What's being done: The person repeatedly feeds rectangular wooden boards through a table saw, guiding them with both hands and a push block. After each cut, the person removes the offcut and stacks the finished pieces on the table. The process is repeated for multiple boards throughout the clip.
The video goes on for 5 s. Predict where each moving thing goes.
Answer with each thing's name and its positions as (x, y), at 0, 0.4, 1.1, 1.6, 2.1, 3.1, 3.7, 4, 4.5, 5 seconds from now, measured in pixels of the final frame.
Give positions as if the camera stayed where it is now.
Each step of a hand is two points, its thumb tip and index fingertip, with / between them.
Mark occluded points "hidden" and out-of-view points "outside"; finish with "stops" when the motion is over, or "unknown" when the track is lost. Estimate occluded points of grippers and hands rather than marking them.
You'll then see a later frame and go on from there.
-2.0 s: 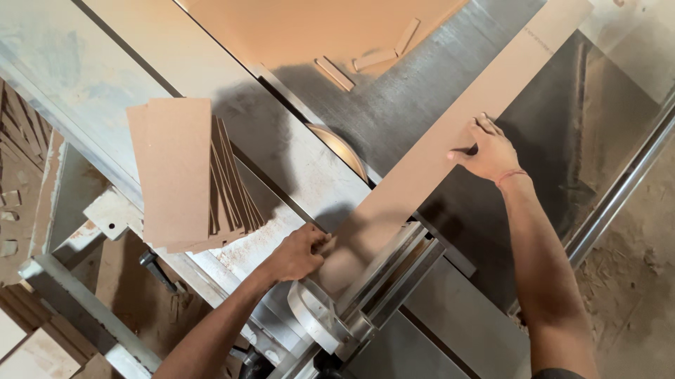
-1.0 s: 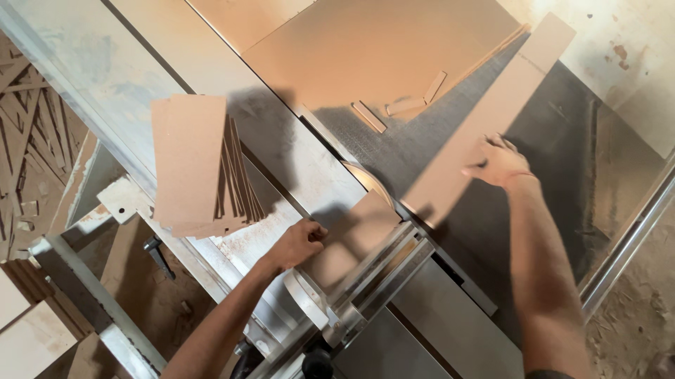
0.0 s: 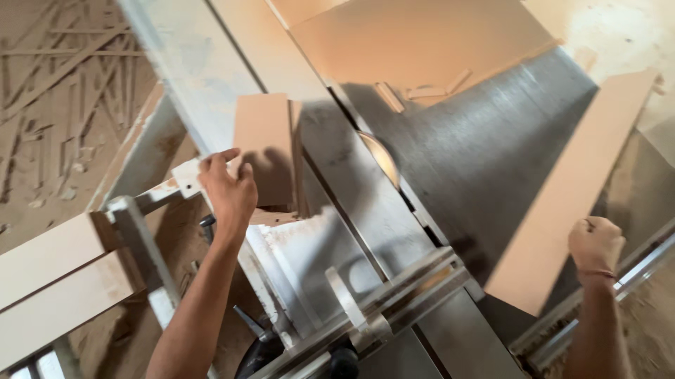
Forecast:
long brown board strip: (575, 192) (499, 203) (474, 194) (471, 194) (502, 158) (569, 209) (466, 232) (441, 219) stops
short brown board piece: hidden hidden hidden hidden (385, 248) (262, 142) (251, 146) stops
sliding saw table with aluminium fence: (406, 295) (406, 295) (424, 285) (424, 281) (423, 284) (416, 297) (416, 297) (416, 297) (428, 286) (425, 282)
left hand: (238, 158)/(229, 148) (402, 229)/(402, 219) (359, 255)/(358, 249) (359, 253)/(355, 251) (364, 254)/(359, 250) (241, 160)/(233, 143) (406, 239)/(405, 227) (378, 236)/(385, 226) (369, 245)/(373, 239) (367, 256)/(371, 240)
right hand: (587, 224)/(580, 231) (510, 237)/(501, 234) (496, 189)/(517, 163) (488, 187)/(509, 157) (491, 180)/(512, 151) (575, 207)/(576, 216) (496, 237)/(481, 236) (539, 200)/(533, 199) (494, 197)/(509, 168) (486, 196)/(500, 162)

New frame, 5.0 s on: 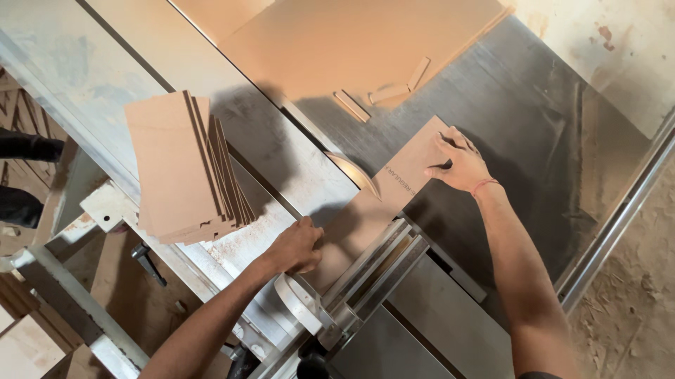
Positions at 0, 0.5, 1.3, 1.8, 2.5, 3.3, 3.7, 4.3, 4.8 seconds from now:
long brown board strip: (382, 202) (413, 157) (465, 214) (460, 195) (354, 220) (349, 228) (348, 240) (341, 243) (288, 222)
short brown board piece: hidden (343, 238) (310, 190) (164, 151) (166, 159) stops
sliding saw table with aluminium fence: (378, 272) (373, 272) (366, 280) (366, 280) (366, 280) (379, 273) (377, 271) (371, 274) (342, 300)
left hand: (312, 257)/(316, 238) (308, 257)/(317, 237) (262, 206)/(260, 186) (114, 160)/(87, 141) (317, 239)/(316, 218) (313, 253)/(308, 243) (312, 257)/(308, 246) (308, 252)/(306, 240) (266, 227)/(270, 203)
right hand: (428, 173)/(437, 136) (428, 165)/(444, 131) (461, 177)/(492, 164) (505, 158)/(502, 155) (442, 193)/(440, 186) (339, 276)/(343, 255) (338, 276)/(354, 267) (335, 274)/(350, 271) (327, 295)/(327, 291)

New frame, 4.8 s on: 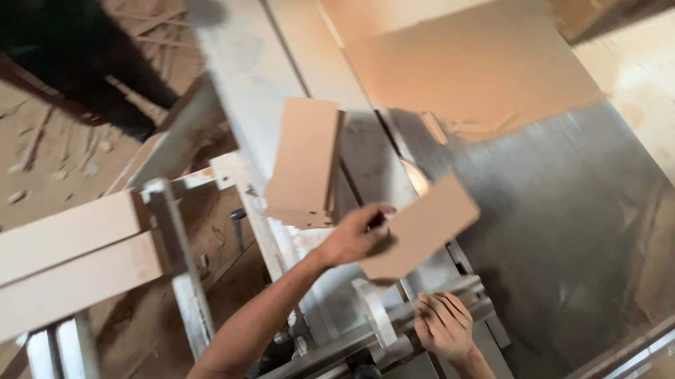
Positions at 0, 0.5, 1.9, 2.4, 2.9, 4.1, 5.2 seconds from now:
long brown board strip: (420, 230) (302, 145) (302, 145) (302, 145) (302, 145) hidden hidden
long brown board strip: hidden hidden (262, 316) (336, 307) (343, 296) (337, 316) (594, 208)
sliding saw table with aluminium fence: (422, 318) (435, 300) (434, 324) (451, 314) (437, 300) (445, 319) (445, 319)
curved metal flip stop: (376, 313) (376, 313) (395, 319) (387, 308) (376, 306) stops
left hand: (384, 229)/(389, 210) (299, 159)/(283, 139) (291, 297)/(281, 267) (294, 313)/(289, 299) (286, 307)/(279, 295) (333, 305)/(328, 262) (443, 261)/(447, 253)
right hand: (420, 307)/(422, 303) (418, 291)/(423, 290) (417, 367)/(419, 334) (409, 317)/(398, 282) (408, 280)/(417, 277) (430, 378)/(437, 343) (609, 230)/(634, 229)

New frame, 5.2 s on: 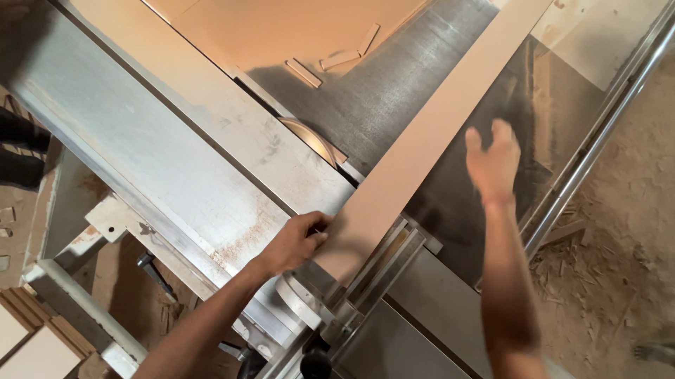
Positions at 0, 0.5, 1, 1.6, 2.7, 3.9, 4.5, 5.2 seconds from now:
long brown board strip: (443, 121) (425, 123) (414, 119) (416, 111) (494, 107) (455, 97) (426, 119) (422, 121)
short brown board piece: hidden hidden hidden hidden (342, 232) (194, 173) stops
sliding saw table with aluminium fence: (378, 272) (377, 264) (374, 256) (368, 252) (376, 266) (377, 262) (377, 262) (376, 255)
small thin wood offcut: (335, 154) (335, 154) (335, 154) (335, 154) (471, 171) hidden hidden hidden
left hand: (329, 233)/(334, 220) (307, 242)/(312, 222) (302, 244)/(290, 240) (301, 245)/(293, 246) (320, 240)/(318, 228) (287, 212)/(290, 206) (318, 233)/(314, 214) (306, 239)/(306, 231)
right hand: (471, 133)/(493, 123) (421, 133)/(446, 103) (416, 140)/(440, 107) (407, 135)/(430, 101) (476, 181)/(480, 176) (448, 141)/(441, 149) (426, 129)/(448, 98) (421, 149)/(439, 108)

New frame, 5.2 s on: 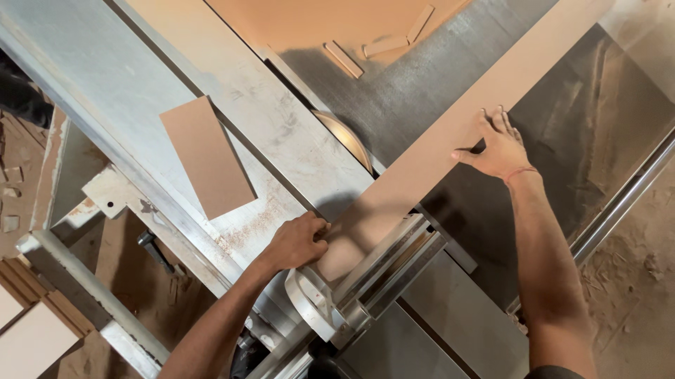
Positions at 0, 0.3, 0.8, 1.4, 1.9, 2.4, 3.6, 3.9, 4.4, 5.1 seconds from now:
long brown board strip: (464, 128) (459, 137) (491, 92) (534, 129) (547, 124) (446, 167) (426, 155) (453, 114) (505, 143) (502, 145)
short brown board piece: hidden hidden (356, 236) (352, 241) (188, 169) (189, 168) (189, 168) (189, 168) (189, 168) hidden
short brown board piece: hidden hidden hidden hidden hidden hidden hidden (350, 228) (346, 230) (189, 163)
sliding saw table with aluminium fence: (392, 268) (391, 268) (386, 267) (385, 272) (383, 277) (383, 277) (382, 261) (378, 258) (377, 261) (374, 274)
left hand: (321, 245)/(321, 235) (319, 245)/(320, 237) (315, 243)/(318, 235) (326, 237)/(325, 224) (176, 188)/(162, 174) (333, 228)/(333, 206) (316, 245)/(310, 242) (317, 247)/(312, 236) (323, 243)/(317, 230) (178, 186)/(162, 171)
right hand: (455, 157)/(482, 111) (450, 155)/(477, 110) (449, 147)/(477, 103) (490, 147)/(544, 137) (555, 147)/(551, 152) (491, 177)/(483, 189) (443, 147)/(466, 107) (438, 141)/(465, 101) (498, 162)/(509, 135) (514, 155)/(509, 157)

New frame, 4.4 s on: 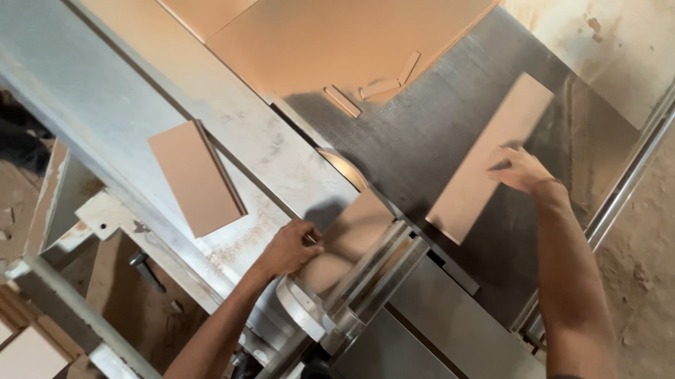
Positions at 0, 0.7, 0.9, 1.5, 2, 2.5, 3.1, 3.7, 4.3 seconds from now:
long brown board strip: (491, 158) (488, 158) (470, 171) (382, 205) (383, 203) (380, 202) (422, 158) (471, 215) (487, 201)
short brown board piece: (344, 240) (197, 178) (199, 177) (199, 177) (199, 177) (199, 177) (199, 177) (199, 177) hidden
short brown board piece: hidden hidden hidden hidden hidden hidden (340, 242) (305, 199) (202, 173)
left hand: (322, 252)/(317, 241) (187, 198)/(173, 184) (238, 204)/(237, 196) (317, 240)/(326, 233) (319, 252)/(319, 233) (318, 253)/(319, 235) (315, 252)/(315, 237) (276, 228)/(273, 203) (186, 194)/(179, 188)
right hand: (487, 175)/(496, 150) (499, 166)/(495, 169) (482, 179)/(477, 177) (454, 145)/(474, 128) (433, 177)/(439, 137) (426, 174)/(431, 134) (438, 170)/(451, 127) (468, 167)/(504, 159) (535, 157)/(541, 162)

